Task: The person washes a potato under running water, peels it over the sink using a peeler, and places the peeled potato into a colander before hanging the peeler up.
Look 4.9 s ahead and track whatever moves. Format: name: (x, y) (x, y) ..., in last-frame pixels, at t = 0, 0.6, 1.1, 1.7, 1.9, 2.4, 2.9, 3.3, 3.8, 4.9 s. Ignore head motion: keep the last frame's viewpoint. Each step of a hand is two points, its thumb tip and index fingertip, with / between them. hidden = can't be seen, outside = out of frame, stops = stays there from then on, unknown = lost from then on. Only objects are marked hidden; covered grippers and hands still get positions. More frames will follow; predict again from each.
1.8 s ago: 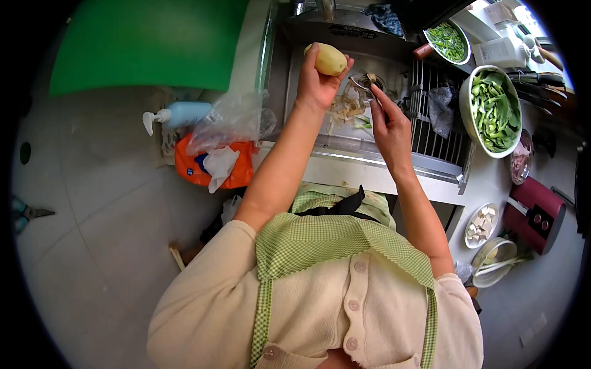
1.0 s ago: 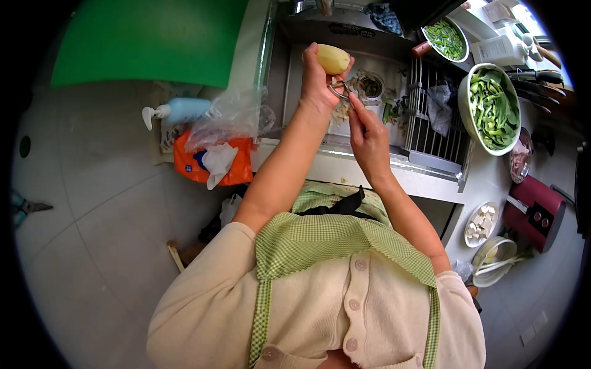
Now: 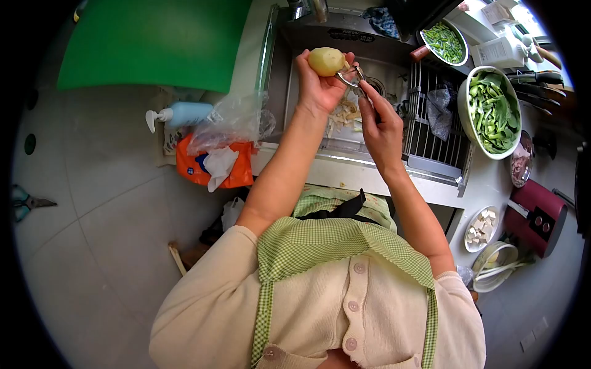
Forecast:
peeled potato: (326, 62) (330, 62) (312, 48) (342, 73) (343, 66) (326, 66) (326, 63) (327, 64) (325, 68) (326, 61)
metal Y-shaped peeler: (356, 83) (362, 82) (366, 109) (370, 73) (369, 72) (350, 78) (343, 95) (348, 81) (341, 105) (367, 103)
left hand: (304, 51)/(337, 52) (314, 45)/(337, 49) (302, 35)/(320, 34) (343, 75)/(339, 60) (331, 62)/(339, 54) (332, 54)/(318, 52) (317, 46)/(324, 53) (319, 50)/(333, 54) (314, 52)/(328, 59) (305, 48)/(325, 51)
right hand: (360, 102)/(362, 83) (372, 104)/(371, 84) (370, 124)/(371, 111) (365, 86)/(371, 76) (355, 88)/(364, 73) (362, 104)/(356, 82) (353, 115)/(351, 99) (359, 103)/(357, 84) (349, 128)/(349, 109) (373, 113)/(368, 103)

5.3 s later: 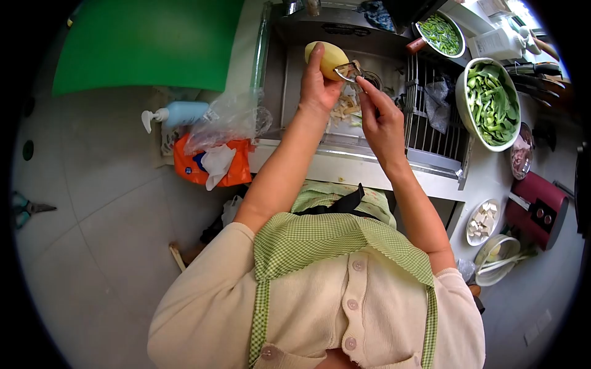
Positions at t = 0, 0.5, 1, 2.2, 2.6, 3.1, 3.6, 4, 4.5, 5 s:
peeled potato: (329, 61) (324, 60) (326, 57) (337, 49) (342, 49) (321, 54) (325, 63) (313, 63) (318, 58) (295, 48)
metal Y-shaped peeler: (352, 77) (343, 85) (349, 70) (368, 69) (362, 84) (373, 108) (353, 85) (335, 103) (345, 75) (368, 96)
left hand: (317, 46)/(323, 47) (317, 47)/(316, 51) (311, 40)/(328, 45) (330, 37)/(336, 40) (329, 33)/(338, 36) (307, 42)/(317, 39) (318, 53)/(323, 48) (310, 56)/(307, 53) (312, 49)/(308, 45) (289, 38)/(284, 36)
right hand: (362, 98)/(360, 80) (351, 111)/(347, 92) (358, 93)/(358, 74) (367, 100)/(374, 77) (369, 112)/(375, 90) (381, 118)/(378, 105) (364, 110)/(362, 90) (348, 126)/(342, 108) (355, 100)/(350, 82) (374, 118)/(373, 106)

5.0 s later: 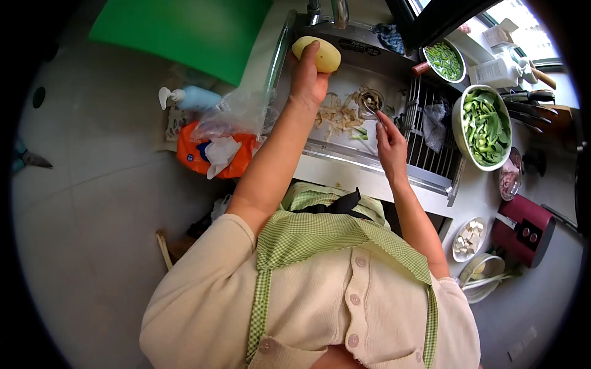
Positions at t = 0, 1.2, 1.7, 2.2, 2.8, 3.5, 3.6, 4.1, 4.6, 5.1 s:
peeled potato: (317, 54) (339, 72) (381, 93) (364, 86) (362, 73) (346, 71) (347, 74) (342, 74) (345, 77) (344, 71)
metal Y-shaped peeler: (374, 107) (369, 125) (402, 125) (375, 102) (373, 97) (373, 116) (381, 108) (385, 107) (363, 97) (359, 110)
left hand: (314, 44)/(308, 42) (335, 57)/(340, 56) (374, 73)/(383, 76) (369, 74)/(368, 66) (373, 70)/(364, 55) (322, 49)/(349, 59) (325, 51)/(352, 63) (325, 56)/(351, 69) (328, 62)/(353, 73) (326, 56)/(353, 68)
right hand: (377, 127)/(377, 116) (373, 135)/(376, 127) (405, 138)/(405, 132) (377, 124)/(380, 107) (376, 118)/(377, 102) (379, 134)/(379, 125) (387, 125)/(386, 114) (387, 125)/(389, 111) (368, 120)/(368, 101) (367, 128)/(368, 113)

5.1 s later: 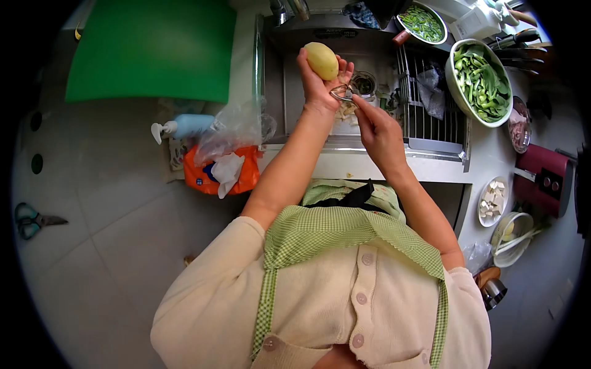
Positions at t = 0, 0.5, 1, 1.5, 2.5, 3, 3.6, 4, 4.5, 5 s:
peeled potato: (321, 61) (324, 62) (334, 80) (327, 78) (300, 90) (316, 63) (330, 81) (328, 87) (333, 68) (335, 65)
metal Y-shaped peeler: (346, 96) (372, 98) (368, 84) (359, 108) (313, 36) (300, 26) (331, 58) (324, 54) (350, 62) (344, 54)
left hand: (300, 51)/(330, 56) (299, 53)/(335, 51) (318, 70)/(344, 64) (308, 72)/(338, 58) (292, 76)/(305, 80) (324, 54)/(317, 49) (336, 69)/(327, 69) (321, 67)/(327, 69) (335, 55)/(329, 56) (324, 51)/(328, 53)
right hand: (359, 113)/(356, 97) (381, 115)/(378, 105) (382, 103)/(379, 87) (379, 121)/(374, 106) (326, 43)/(320, 30) (299, 27)/(301, 24) (330, 63)/(329, 58) (318, 57)/(318, 65) (333, 75)/(339, 72) (345, 53)/(338, 68)

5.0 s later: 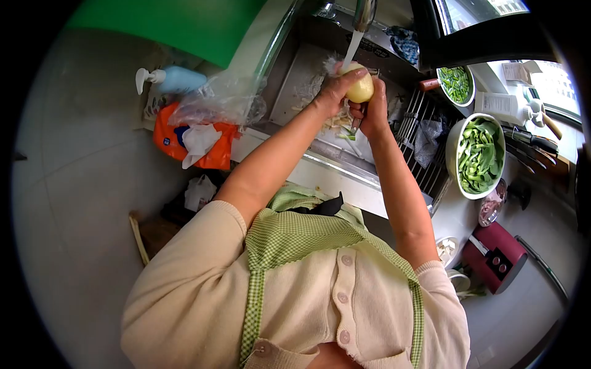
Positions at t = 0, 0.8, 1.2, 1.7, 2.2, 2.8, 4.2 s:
peeled potato: (357, 83) (340, 70) (340, 69) (345, 68) (340, 68) (333, 58) (347, 79)
metal Y-shaped peeler: (372, 77) (358, 67) (378, 73) (370, 71) (359, 73) (353, 100) (344, 24)
left hand: (355, 65)/(356, 68) (330, 54)/(347, 59) (325, 55)/(345, 61) (333, 49)/(349, 57) (329, 50)/(337, 57) (320, 45)/(333, 46) (348, 59)/(355, 62)
right hand: (374, 77)/(359, 87) (344, 65)/(349, 62) (368, 68)/(359, 76) (355, 75)/(355, 75) (364, 89)/(365, 72) (357, 113)/(355, 101) (339, 30)/(344, 24)

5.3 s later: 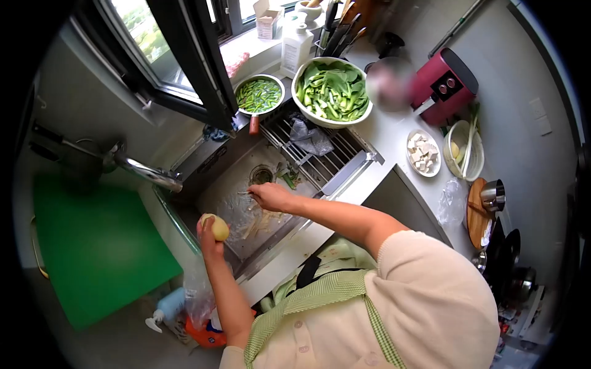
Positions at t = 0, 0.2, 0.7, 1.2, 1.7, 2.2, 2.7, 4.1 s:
peeled potato: (215, 228) (223, 223) (231, 214) (328, 170) (368, 155) (382, 132) (396, 112) (481, 126)
metal Y-shaped peeler: (246, 193) (265, 201) (281, 185) (372, 147) (389, 125) (387, 116) (384, 144) (410, 155)
left hand: (208, 217)/(210, 214) (224, 212)/(216, 204) (225, 204)/(221, 198) (315, 162)/(305, 157) (355, 154)/(342, 143) (371, 138)/(362, 123) (387, 120)/(381, 104) (464, 119)/(463, 114)
right hand: (258, 202)/(254, 198) (273, 206)/(271, 202) (290, 197)/(284, 191) (379, 155)/(374, 143) (391, 134)/(389, 123) (388, 123)/(388, 114) (389, 149)/(386, 140) (416, 162)/(411, 152)

